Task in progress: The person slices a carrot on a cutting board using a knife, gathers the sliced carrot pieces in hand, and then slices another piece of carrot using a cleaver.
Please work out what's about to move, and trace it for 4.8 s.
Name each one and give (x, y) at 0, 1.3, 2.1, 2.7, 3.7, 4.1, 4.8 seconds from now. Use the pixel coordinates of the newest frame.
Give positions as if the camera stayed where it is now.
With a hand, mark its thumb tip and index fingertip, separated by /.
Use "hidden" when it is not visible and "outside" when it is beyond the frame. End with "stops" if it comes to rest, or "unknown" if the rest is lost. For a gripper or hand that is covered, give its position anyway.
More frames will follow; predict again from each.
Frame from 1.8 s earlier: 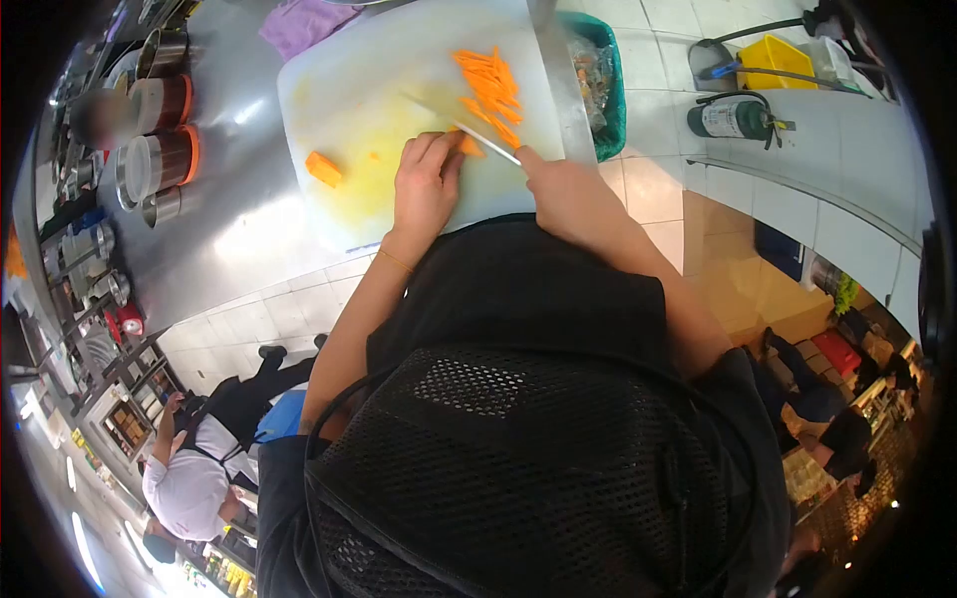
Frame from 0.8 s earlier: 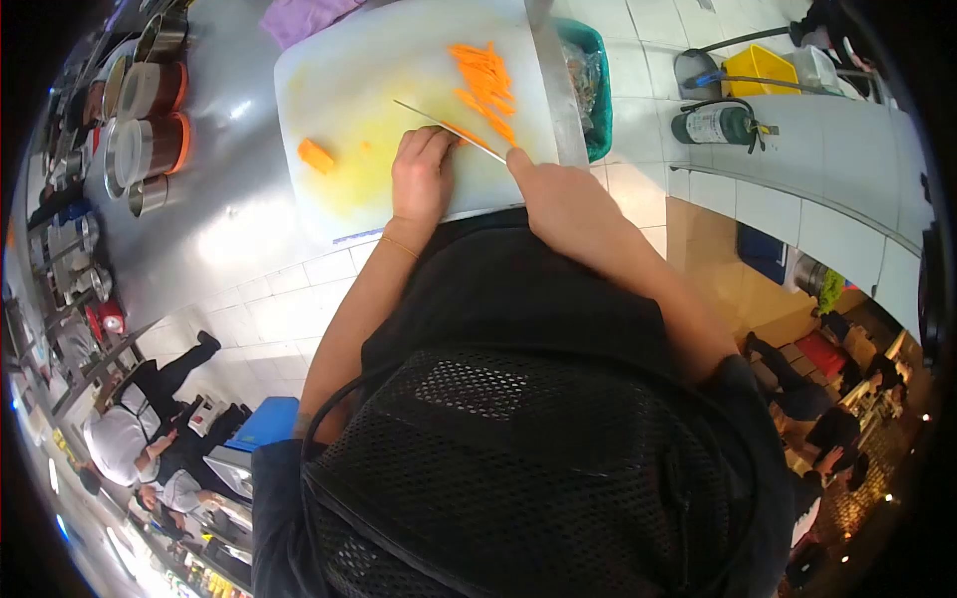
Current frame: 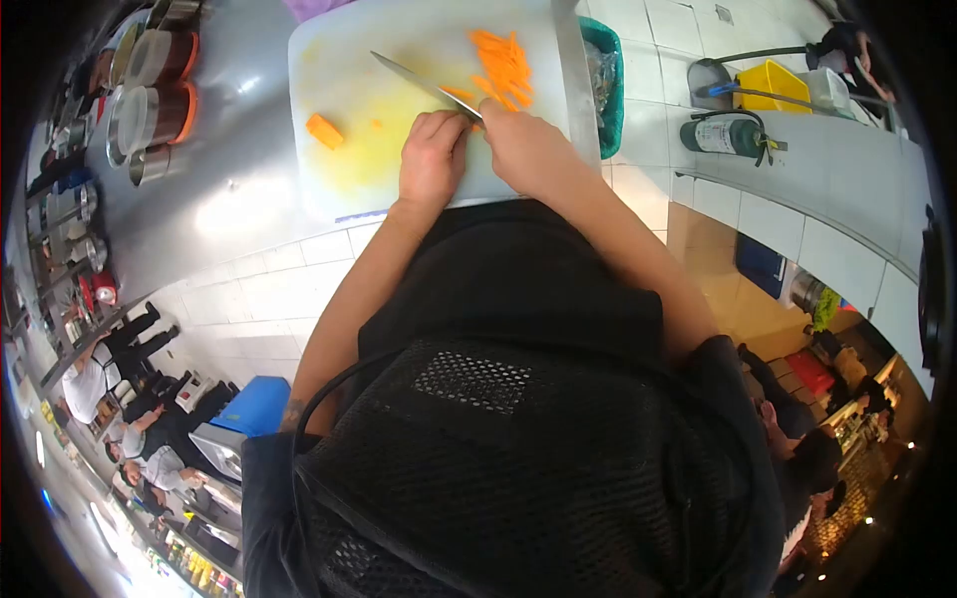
steel cleaver: (441, 94) (562, 148) (535, 59) (599, 139) (489, 139) (339, 105) (515, 48)
bunch of thin carrot sticks: (501, 69) (499, 62) (505, 84) (505, 93) (442, 61) (296, 40) (261, 62)
left hand: (465, 131)/(468, 122) (533, 165)/(543, 90) (461, 92)/(462, 76) (507, 82)/(469, 44) (453, 51)/(441, 36) (271, 38)/(287, 26) (237, 60)/(245, 23)
right hand: (499, 138)/(501, 127) (597, 183)/(601, 162) (587, 106)/(582, 78) (616, 169)/(605, 174) (493, 159)/(499, 164) (409, 189)/(385, 118) (554, 149)/(540, 92)

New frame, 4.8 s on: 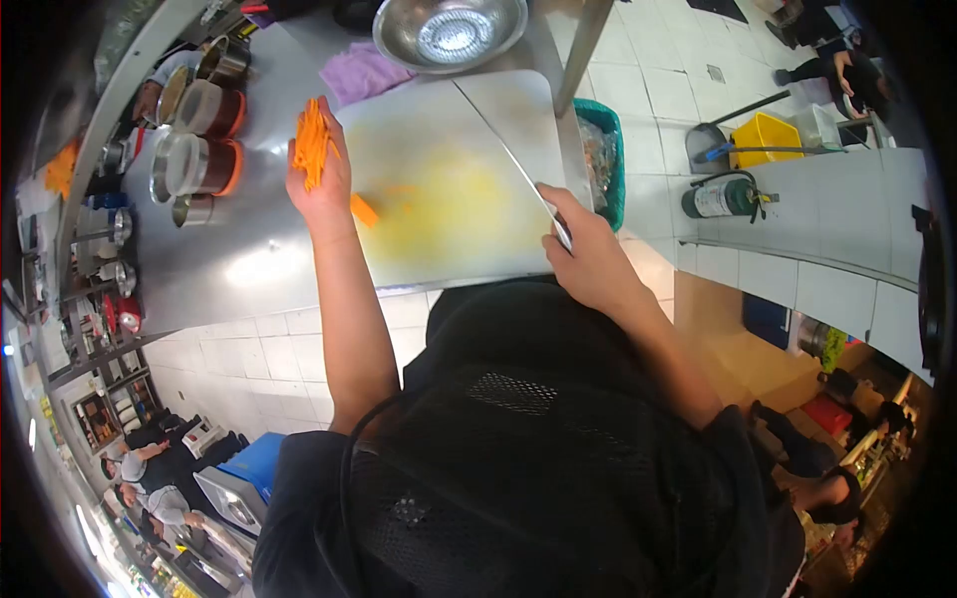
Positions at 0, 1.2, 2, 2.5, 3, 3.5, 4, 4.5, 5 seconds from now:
steel cleaver: (516, 161) (489, 154) stops
bunch of thin carrot sticks: (313, 142) (408, 339) (335, 443) (262, 405) (197, 323) hidden hidden hidden hidden
left hand: (291, 135)/(299, 102) (384, 325)/(394, 304) (326, 450)/(313, 436) (254, 411)/(249, 397) (191, 319)/(189, 310) (185, 304)/(189, 289) (195, 342)/(197, 320) (238, 383)/(240, 360) (258, 418)/(239, 406)
right hand: (552, 234)/(540, 186) (387, 299)/(376, 298) (235, 341)/(233, 339) (215, 325)/(214, 317) (206, 326)/(200, 325) (207, 325)/(199, 325) (204, 325)/(198, 324) (216, 422)/(214, 417) (238, 402)/(248, 424)

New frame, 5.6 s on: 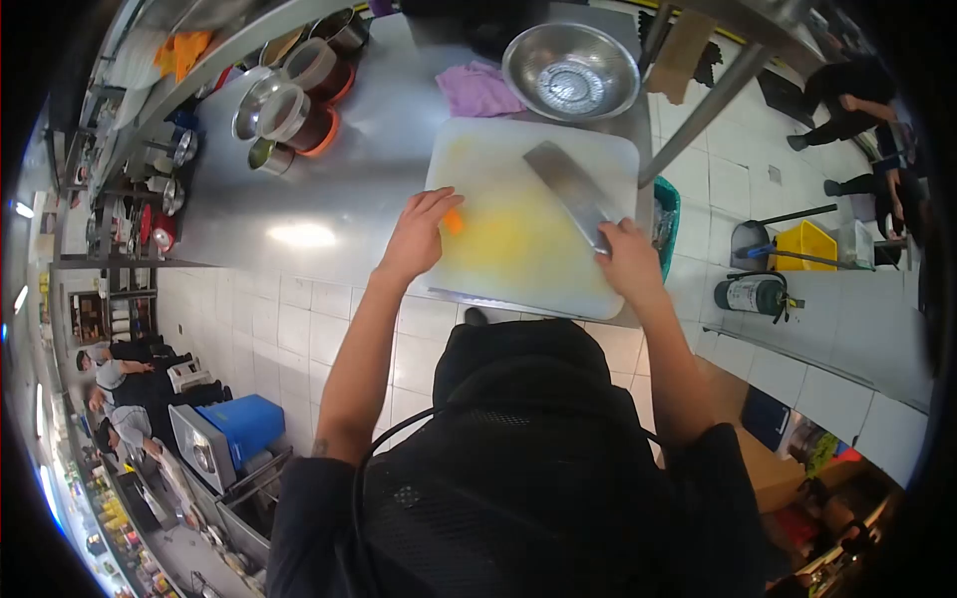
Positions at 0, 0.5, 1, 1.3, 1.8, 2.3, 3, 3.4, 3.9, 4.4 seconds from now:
steel cleaver: (579, 197) (624, 255) (605, 272) (604, 264) (584, 286) (582, 292) (582, 302) (581, 292) (578, 277) (578, 267)
orange carrot chunk: (452, 220) (557, 243) (555, 245) (556, 248) (553, 248) stops
left hand: (438, 216)/(458, 195) (555, 252)/(553, 221) (546, 259)/(543, 223) (542, 255)/(546, 230) stops
right hand: (604, 252)/(606, 225) (620, 297)/(627, 285) (607, 305)/(617, 293) (606, 298)/(616, 292) (592, 303)/(589, 302) (589, 309)/(587, 308) (590, 323)/(588, 320) (589, 313)/(586, 315) (587, 295)/(583, 298) (585, 281)/(583, 283)

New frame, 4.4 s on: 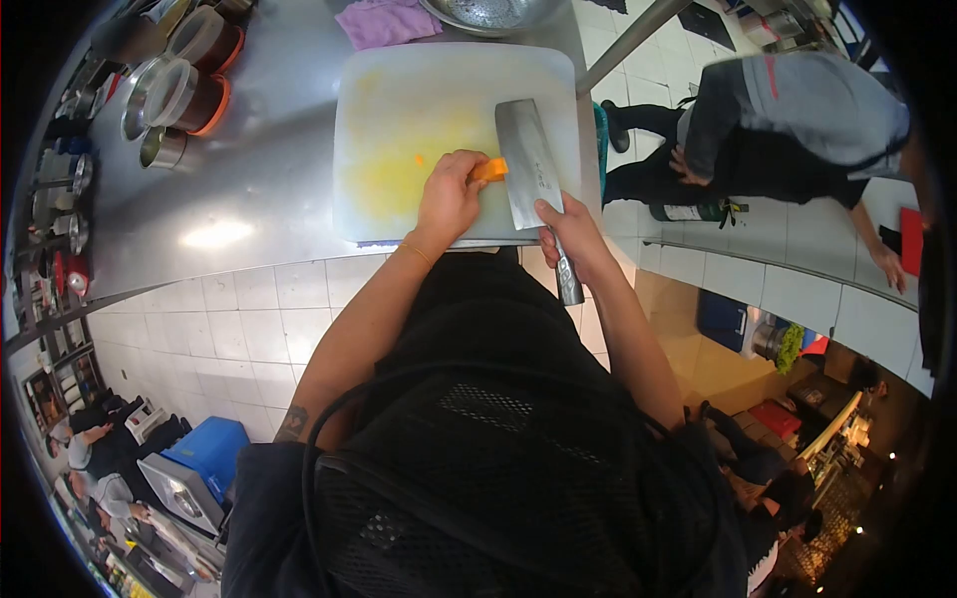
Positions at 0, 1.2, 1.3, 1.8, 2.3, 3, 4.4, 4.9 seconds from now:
steel cleaver: (532, 181) (523, 157) (530, 163) (570, 190) (567, 201) (542, 203) (530, 178) (566, 173)
left hand: (480, 178)/(484, 158) (476, 176)/(480, 155) (472, 172)/(475, 153) (498, 222)/(509, 183) (492, 187)/(487, 165) (488, 184)/(485, 164) (485, 183)/(485, 165) (488, 180)/(484, 155)
right hand: (537, 199)/(534, 203) (520, 178)/(531, 181) (533, 189)/(537, 188) (571, 220)/(575, 212) (567, 220)/(565, 228) (545, 219)/(547, 232) (534, 200)/(540, 203) (574, 207)/(582, 199)

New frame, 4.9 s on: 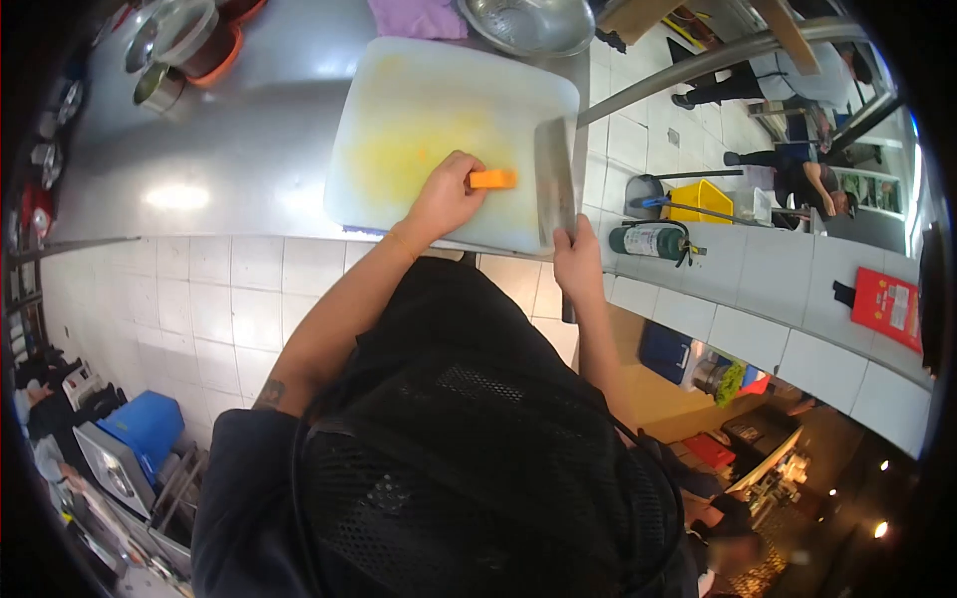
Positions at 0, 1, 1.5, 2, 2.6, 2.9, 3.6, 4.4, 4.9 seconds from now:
steel cleaver: (556, 194) (550, 194) (549, 194) (533, 212) (529, 220) (527, 228) (531, 237) (522, 209) (520, 195)
left hand: (483, 187)/(483, 163) (526, 157)/(527, 139) (477, 185)/(483, 162) (475, 192)/(477, 176) stops
right hand: (558, 226)/(566, 220) (552, 239)/(564, 230) (555, 238)/(566, 227) (537, 234)/(530, 236) (531, 242)/(527, 243) (530, 250)/(525, 248) (535, 261)/(530, 265) (526, 229)/(522, 231) (525, 218)/(533, 219)

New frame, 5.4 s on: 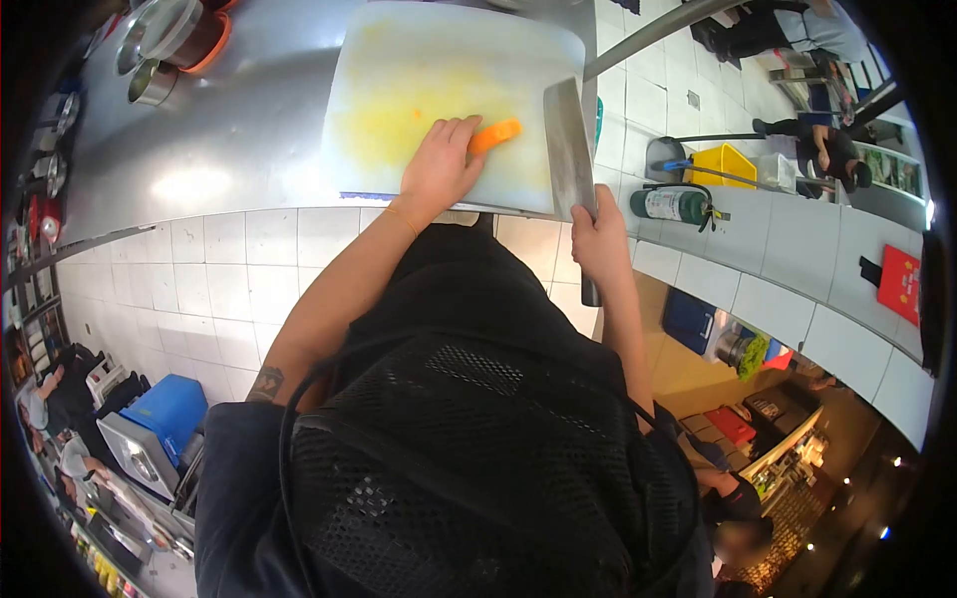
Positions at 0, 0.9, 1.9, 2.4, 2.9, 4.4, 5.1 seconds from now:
steel cleaver: (571, 167) (543, 179) (533, 181) (535, 181) (533, 179) (533, 165) (528, 152)
right hand: (578, 202)/(581, 192) (545, 203)/(543, 205) (537, 205)/(533, 205) (536, 202)/(533, 204) (536, 203)/(533, 204) (535, 186)/(533, 189) (529, 170)/(537, 173)

